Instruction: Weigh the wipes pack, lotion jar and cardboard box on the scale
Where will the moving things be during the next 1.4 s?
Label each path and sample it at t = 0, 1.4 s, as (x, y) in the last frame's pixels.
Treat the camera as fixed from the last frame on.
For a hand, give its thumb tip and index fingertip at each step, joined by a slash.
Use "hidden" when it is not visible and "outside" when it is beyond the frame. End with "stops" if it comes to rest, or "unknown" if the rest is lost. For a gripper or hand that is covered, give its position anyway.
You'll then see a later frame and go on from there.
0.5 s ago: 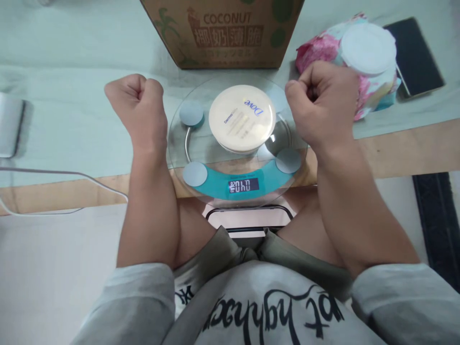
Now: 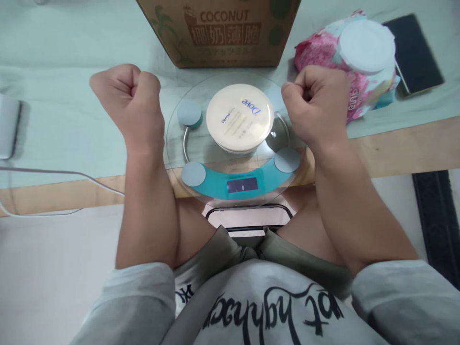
left hand: (145, 85)/(127, 101) (251, 158)/(264, 77)

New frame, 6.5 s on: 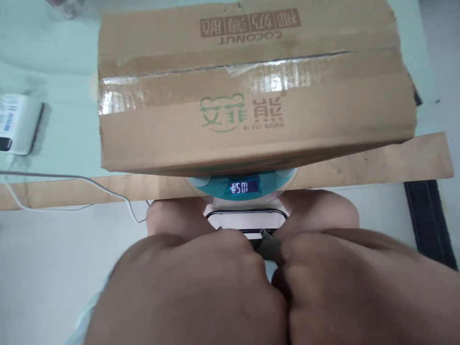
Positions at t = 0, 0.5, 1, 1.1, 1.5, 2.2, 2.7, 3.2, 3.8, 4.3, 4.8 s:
coconut cardboard box: (255, 91) (255, 91) (259, 18) outside (231, 2) (224, 30) stops
pink wet wipes pack: hidden hidden (320, 74) (320, 74) (320, 74) (320, 74) (338, 88) (232, 120) (241, 132) stops

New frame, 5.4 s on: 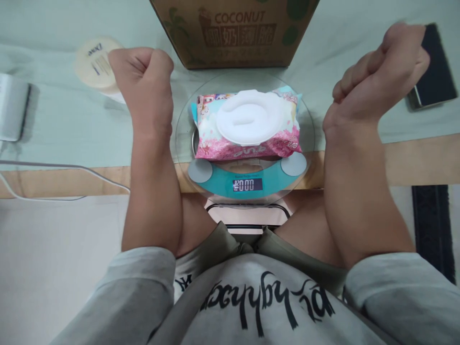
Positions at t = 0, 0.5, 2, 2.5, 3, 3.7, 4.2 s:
Dove lotion jar: (101, 67) (101, 67) (101, 67) (110, 66) (163, 89) (251, 128) (251, 128)
pink wet wipes pack: (248, 125) (248, 125) (368, 81) (372, 76) stops
left hand: (168, 69)/(140, 82) (175, 62)/(137, 82) (115, 68)/(63, 40) (142, 84)/(75, 51) unknown
right hand: (409, 33)/(392, 67) outside/(388, 63) (358, 98)/(414, 34) (342, 67)/(361, 25) (327, 73)/(344, 46) (316, 75)/(324, 57) (332, 61)/(348, 85)

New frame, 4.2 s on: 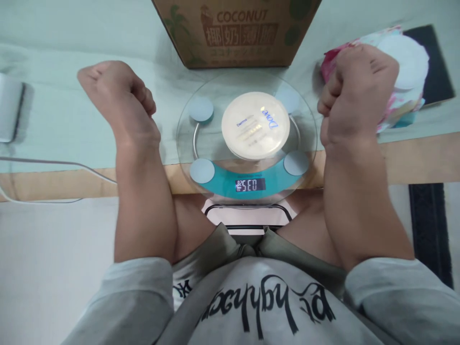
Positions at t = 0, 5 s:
right hand: (336, 60)/(350, 84) (258, 256)/(273, 250)

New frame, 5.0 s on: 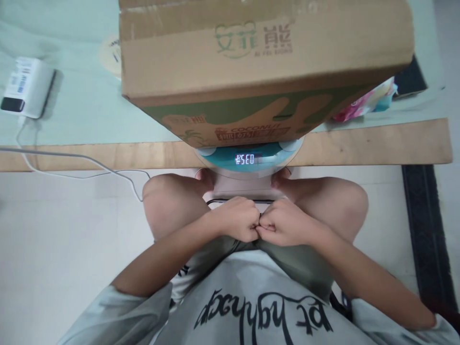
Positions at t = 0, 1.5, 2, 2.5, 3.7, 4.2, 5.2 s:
coconut cardboard box: (262, 69) hidden outside outside (243, 21) stops
pink wet wipes pack: (367, 103) (367, 103) (367, 103) (367, 103) hidden (239, 108) (251, 104)

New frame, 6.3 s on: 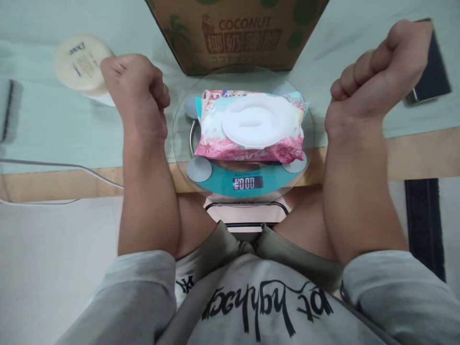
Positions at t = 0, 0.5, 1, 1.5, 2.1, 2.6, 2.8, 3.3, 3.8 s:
Dove lotion jar: (85, 67) (85, 67) (85, 67) (85, 67) (85, 67) (95, 70) (126, 76) (233, 96) (257, 119)
pink wet wipes pack: (251, 126) (251, 126) (251, 126) (251, 118) (360, 84) (370, 77) stops
left hand: (163, 76)/(124, 91) (128, 72)/(109, 97) (113, 62)/(98, 101) (110, 67)/(97, 106) unknown
right hand: (400, 38)/(394, 58) outside/(355, 39) (248, 147)/(224, 86) (273, 139)/(237, 88) (351, 105)/(404, 29) (329, 75)/(356, 11) (327, 78)/(354, 11) (308, 66)/(324, 23) (301, 75)/(313, 32)

